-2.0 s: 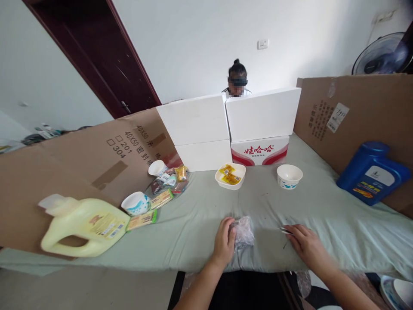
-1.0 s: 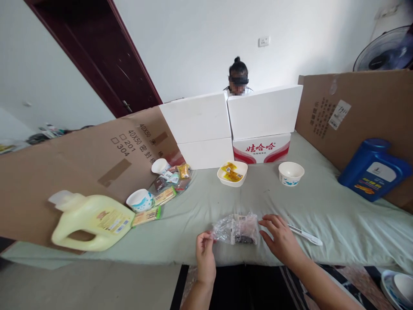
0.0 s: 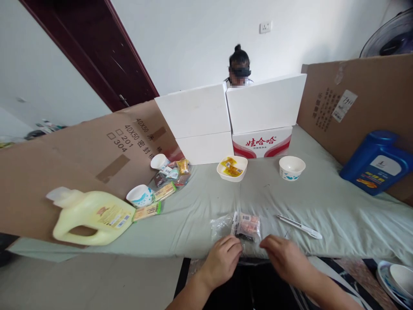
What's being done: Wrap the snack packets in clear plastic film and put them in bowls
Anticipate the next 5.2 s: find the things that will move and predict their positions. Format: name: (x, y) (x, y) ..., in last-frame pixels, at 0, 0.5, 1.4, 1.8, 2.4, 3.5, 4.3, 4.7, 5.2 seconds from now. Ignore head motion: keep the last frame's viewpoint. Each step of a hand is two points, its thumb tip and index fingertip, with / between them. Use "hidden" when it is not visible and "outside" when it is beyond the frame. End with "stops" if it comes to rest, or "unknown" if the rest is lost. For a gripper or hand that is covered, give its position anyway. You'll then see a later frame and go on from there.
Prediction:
brown snack packets: (248, 226) (251, 223) (236, 165) stops
clear plastic film: (237, 232) (242, 227) (236, 230) (245, 225) (234, 226) (238, 223) (243, 225) (244, 222) (251, 222)
left hand: (238, 250)/(246, 251) (246, 232)/(250, 216) (236, 182)/(236, 180) (238, 234)/(235, 211) (213, 210)/(213, 201) (209, 213)/(207, 206) (212, 215)/(217, 206) (214, 215)/(217, 202) (244, 225)/(246, 213)
right hand: (273, 248)/(261, 250) (261, 232)/(256, 222) (256, 239)/(256, 215) (261, 248)/(259, 224) (255, 223)/(255, 207) (266, 215)/(267, 206) (276, 223)/(267, 208) stops

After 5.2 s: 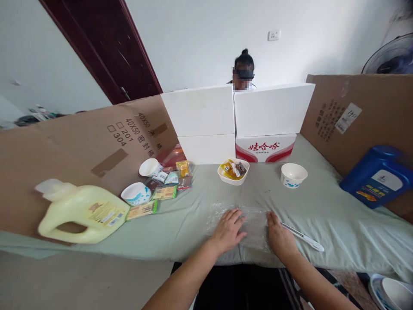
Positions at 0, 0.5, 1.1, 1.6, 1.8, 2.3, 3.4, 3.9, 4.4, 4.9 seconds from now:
clear plastic film: (250, 229) (242, 227) (237, 232) (233, 228) (231, 224) (231, 220) (234, 218) (248, 239) (247, 239) (245, 228)
left hand: (243, 232)/(246, 219) (243, 238)/(243, 215) (205, 251)/(212, 245) (202, 249)/(205, 238) (200, 227)/(201, 229) (199, 225)/(201, 228) (223, 227)/(221, 210) (266, 279)/(268, 257) (255, 266)/(260, 266) (240, 220)/(238, 221)
right hand: (277, 230)/(267, 213) (244, 231)/(242, 214) (269, 253)/(263, 247) (267, 230)/(264, 233) (262, 215)/(261, 216) (261, 212)/(261, 215) (245, 230)/(244, 212) (271, 279)/(262, 253) (256, 245)/(246, 236) (257, 241)/(249, 236)

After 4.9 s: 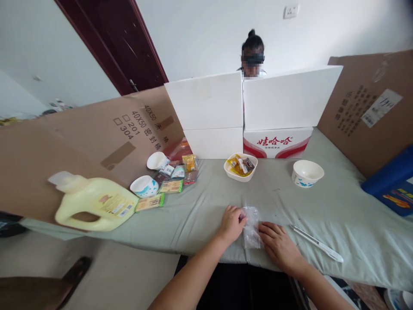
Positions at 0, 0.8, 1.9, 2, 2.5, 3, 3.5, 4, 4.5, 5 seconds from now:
white utility knife: (316, 244) (316, 244) (316, 244) (316, 244) (316, 244) (316, 244) (316, 244) (316, 244) (316, 244) (305, 238)
clear plastic film: (252, 227) (252, 225) (252, 233) (251, 234) (252, 225) (248, 227) (248, 228) (301, 165) hidden hidden
left hand: (246, 218)/(244, 219) (245, 219)/(246, 207) (251, 275)/(252, 253) (250, 262)/(251, 255) (244, 220)/(245, 220) (241, 216)/(240, 217) (244, 225)/(249, 220) (242, 225)/(246, 217) (238, 223)/(242, 219) (197, 180)/(198, 173)
right hand: (264, 241)/(256, 236) (250, 261)/(243, 246) (261, 257)/(254, 251) (261, 252)/(256, 253) (258, 225)/(255, 213) (257, 233)/(249, 224) (249, 234)/(247, 229) (304, 168)/(302, 169) (293, 161)/(299, 169) (303, 235)/(299, 225)

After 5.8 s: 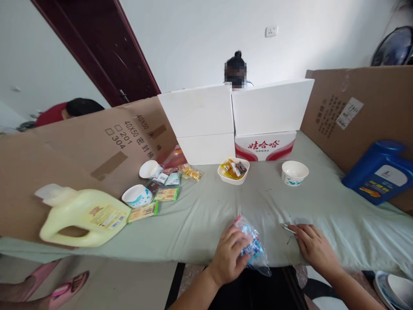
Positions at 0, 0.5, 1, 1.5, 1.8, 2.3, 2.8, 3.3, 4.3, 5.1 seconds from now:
white utility knife: (292, 230) (289, 234) (261, 263) (299, 232) (307, 239) stops
blue and red snack packets: (252, 245) (249, 245) (250, 248) (254, 241) (253, 240) (253, 241) (249, 241) (250, 244) (230, 174) (230, 174)
clear plastic film: (254, 246) (249, 242) (248, 242) (243, 233) (229, 233) (237, 222) (233, 236) (232, 229) (229, 237) (238, 239)
left hand: (250, 257)/(251, 242) (240, 236)/(243, 239) (247, 257)/(245, 239) (231, 230)/(228, 231) (210, 228)/(206, 231) (239, 239)/(245, 234) (237, 257)/(233, 263) (245, 248)/(242, 234) (227, 193)/(229, 194) (213, 291)/(220, 270)
right hand: (296, 236)/(289, 227) (291, 238)/(281, 227) (274, 264)/(260, 259) (297, 231)/(290, 223) (263, 247)/(259, 229) (261, 227)/(256, 226) (248, 249)/(247, 224) (248, 256)/(245, 224) (251, 232)/(247, 227) (276, 285)/(262, 264)

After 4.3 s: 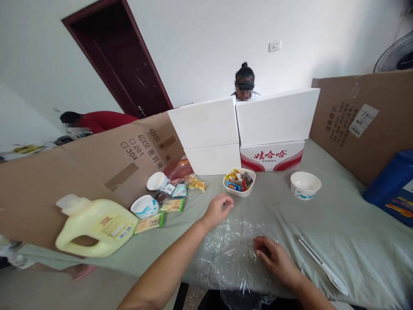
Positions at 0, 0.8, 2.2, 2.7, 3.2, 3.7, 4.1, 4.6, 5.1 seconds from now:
clear plastic film: (234, 257) (244, 259) (253, 251) (254, 256) (256, 256) (259, 258) (266, 263) (264, 277) (245, 271)
left hand: (231, 207)/(233, 207) outside/(224, 295) (264, 268)/(266, 243) (220, 286)/(227, 270) (221, 251)/(224, 252) (252, 262)/(251, 243) (257, 283)/(254, 252) outside/(286, 303) (254, 291)/(239, 259)
right hand: (258, 252)/(253, 245) outside/(270, 293) (271, 252)/(266, 236) (293, 293)/(281, 267) (294, 257)/(291, 260) (271, 266)/(264, 246) (296, 289)/(288, 261) (296, 308)/(286, 305) (242, 251)/(242, 248)

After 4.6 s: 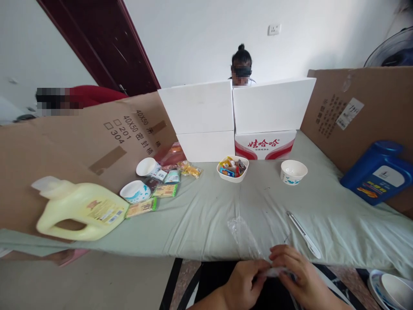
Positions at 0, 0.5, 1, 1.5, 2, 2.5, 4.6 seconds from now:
white utility knife: (304, 235) (304, 235) (304, 235) (304, 235) (304, 235) (304, 235) (284, 217)
clear plastic film: (253, 248) (236, 246) (229, 240) (238, 240) (240, 227) (241, 228) hidden
film-wrapped yellow snack packets: (190, 170) (190, 170) (190, 170) (190, 170) (190, 170) (190, 170) (241, 219)
left hand: (264, 278)/(271, 266) (244, 260)/(231, 235) (239, 275)/(243, 264) (232, 265)/(242, 256) (233, 225)/(234, 218) (226, 223)/(229, 220) (239, 219)/(242, 216)
right hand: (280, 269)/(271, 268) (234, 229)/(233, 227) (229, 227)/(233, 225) (242, 219)/(242, 216) (247, 231)/(245, 222) (246, 237)/(240, 233) (294, 235)/(289, 225)

